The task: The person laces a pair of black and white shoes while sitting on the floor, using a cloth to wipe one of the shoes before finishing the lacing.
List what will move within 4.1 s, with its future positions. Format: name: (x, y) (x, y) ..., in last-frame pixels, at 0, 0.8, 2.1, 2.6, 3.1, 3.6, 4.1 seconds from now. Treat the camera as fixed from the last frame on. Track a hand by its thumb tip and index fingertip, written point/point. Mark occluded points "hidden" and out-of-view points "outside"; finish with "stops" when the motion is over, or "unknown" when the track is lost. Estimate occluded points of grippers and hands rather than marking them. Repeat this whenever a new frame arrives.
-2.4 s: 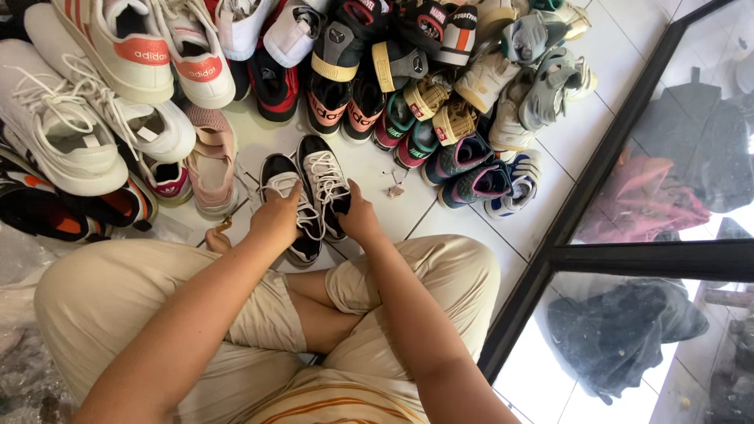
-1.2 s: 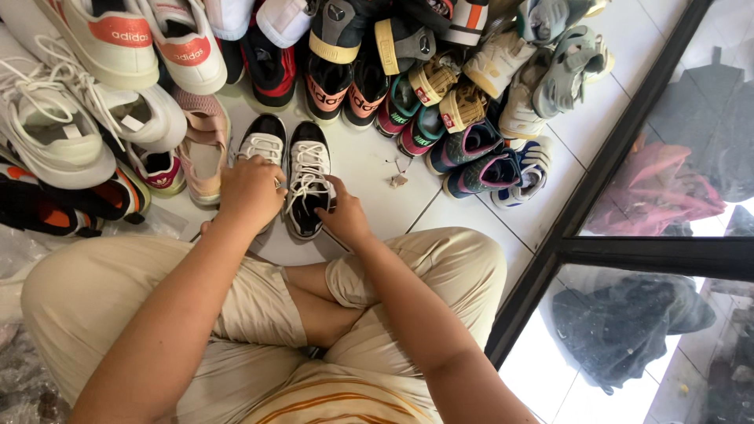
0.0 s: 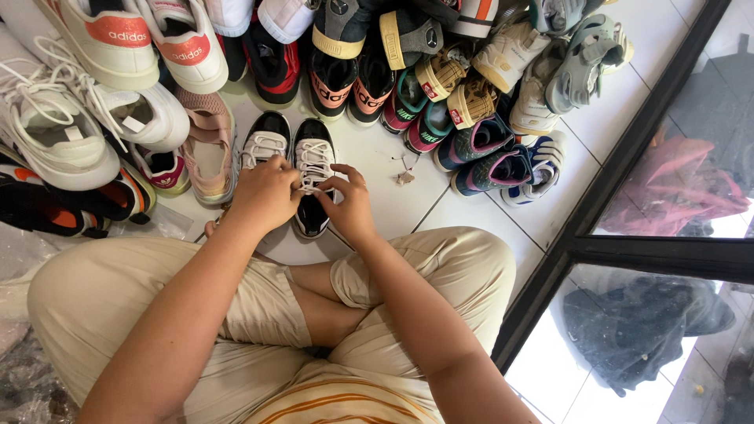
left hand: (298, 191)/(292, 193) (307, 173)/(301, 170) (287, 194)/(288, 185) (303, 181)/(299, 175) (314, 197)/(315, 173) (301, 190)/(290, 190) (218, 166)/(210, 168)
right hand: (319, 194)/(322, 191) (319, 198)/(319, 184) (371, 164)/(367, 169) (350, 174)/(352, 170) (384, 157)/(381, 148) (366, 178)/(386, 149) (335, 195)/(347, 178)

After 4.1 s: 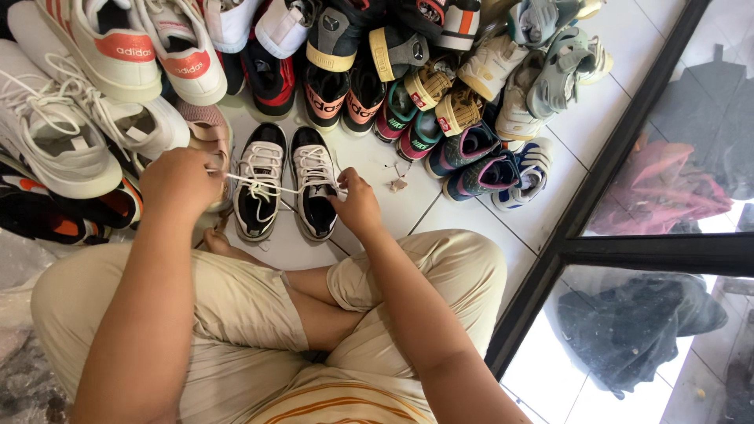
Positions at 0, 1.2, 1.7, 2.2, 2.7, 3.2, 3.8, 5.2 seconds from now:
black and white sneaker: (315, 181) (319, 179) (318, 178) (336, 174) (329, 165) (311, 170) (317, 196) (340, 182)
left hand: (219, 172)/(211, 175) (314, 210)/(314, 199) (322, 220)/(321, 202) (326, 188)/(333, 175) (317, 188)/(322, 169) (310, 183)/(308, 169) (324, 206)/(320, 189) (299, 230)/(296, 237)
right hand: (331, 200)/(342, 184) (326, 225)/(330, 199) (324, 239)/(329, 223) (335, 211)/(349, 181) (332, 201)/(341, 163) (326, 198)/(335, 182) (343, 221)/(351, 202) (362, 205)/(366, 185)

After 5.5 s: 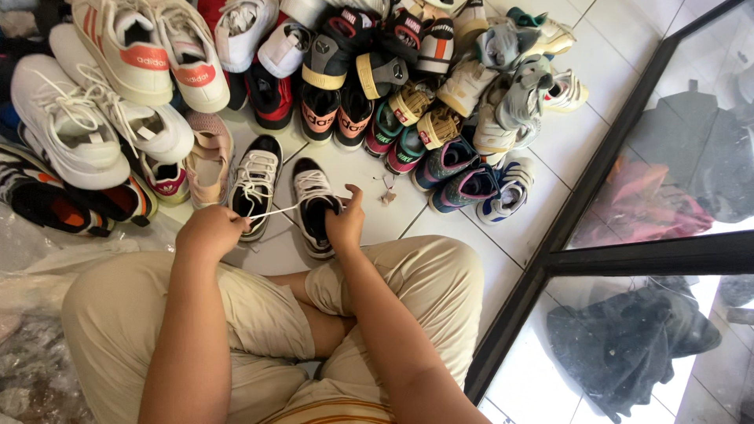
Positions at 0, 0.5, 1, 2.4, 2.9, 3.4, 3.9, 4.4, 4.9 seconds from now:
black and white sneaker: (315, 205) (302, 202) (299, 210) stops
left hand: (243, 220)/(244, 228) (303, 219)/(299, 206) (294, 219)/(291, 211) (271, 222)/(272, 225) (263, 221)/(267, 227) (270, 230)/(268, 228) (303, 227)/(305, 213) (315, 232)/(316, 220) (288, 235)/(281, 220)
right hand: (334, 209)/(348, 188) (315, 220)/(328, 202) (342, 210)/(341, 212) (297, 226)/(295, 215) (284, 229)/(286, 220) (288, 235)/(293, 196) (323, 223)/(324, 220) (333, 228)/(332, 230) (325, 223)/(333, 199)

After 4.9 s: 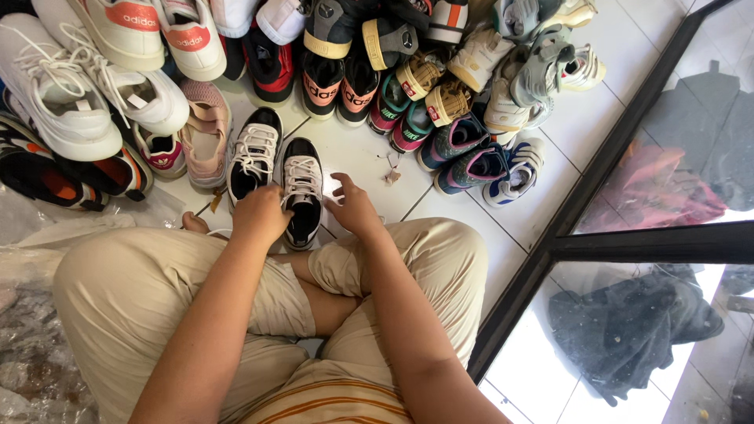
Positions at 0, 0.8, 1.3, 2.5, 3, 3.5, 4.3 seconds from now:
left hand: (288, 214)/(281, 199) (274, 203)/(266, 210) (221, 191)/(207, 193) (215, 161)/(214, 186) (213, 172)/(212, 185) (219, 178)/(185, 147) (307, 209)/(307, 201)
right hand: (326, 202)/(334, 177) (286, 209)/(282, 200) (318, 204)/(329, 185) (283, 208)/(285, 199) (316, 207)/(324, 177) (316, 212)/(324, 190) (330, 208)/(328, 207)

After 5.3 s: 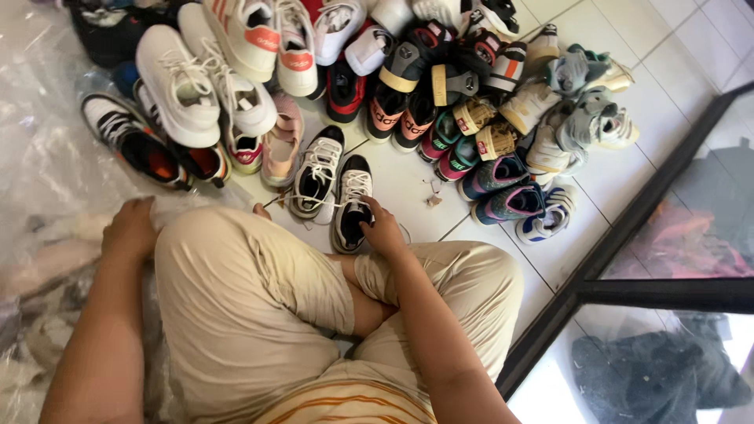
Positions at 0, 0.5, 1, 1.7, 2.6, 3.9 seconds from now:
white cloth wad: hidden hidden hidden (379, 173) (382, 174) (361, 189)
left hand: (164, 221)/(153, 195) (172, 230)/(167, 219) unknown
right hand: (363, 225)/(361, 198) (365, 222)/(363, 197) (364, 216)/(368, 193) (364, 205)/(387, 174) (385, 183)/(400, 168) (371, 218)/(378, 176)

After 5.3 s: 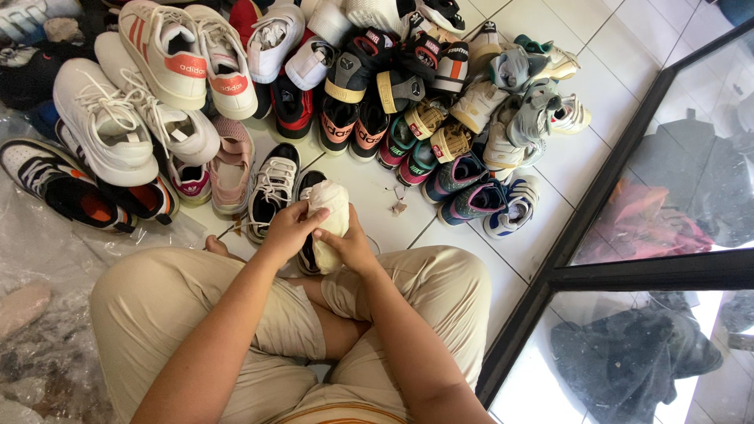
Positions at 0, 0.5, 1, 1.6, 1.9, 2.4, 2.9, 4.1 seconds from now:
black and white sneaker: (309, 226) (309, 226) (309, 226) (317, 225) (315, 223) (316, 217) stops
white cloth wad: (329, 221) (328, 220) (339, 216) (369, 219) (343, 228) (353, 207) (354, 209) (342, 214)
left hand: (330, 211)/(325, 211) (323, 209)/(320, 199) (320, 205)/(310, 193) (314, 241)/(301, 215) (306, 238)/(295, 214) (308, 236)/(302, 203) (317, 213)/(312, 197) (332, 212)/(320, 204)
right hand: (308, 231)/(329, 203) (316, 240)/(330, 202) (325, 228)/(343, 201) (357, 208)/(366, 212) (333, 221)/(337, 219) (342, 201)/(351, 200) (340, 206)/(350, 201) (328, 223)/(341, 202)

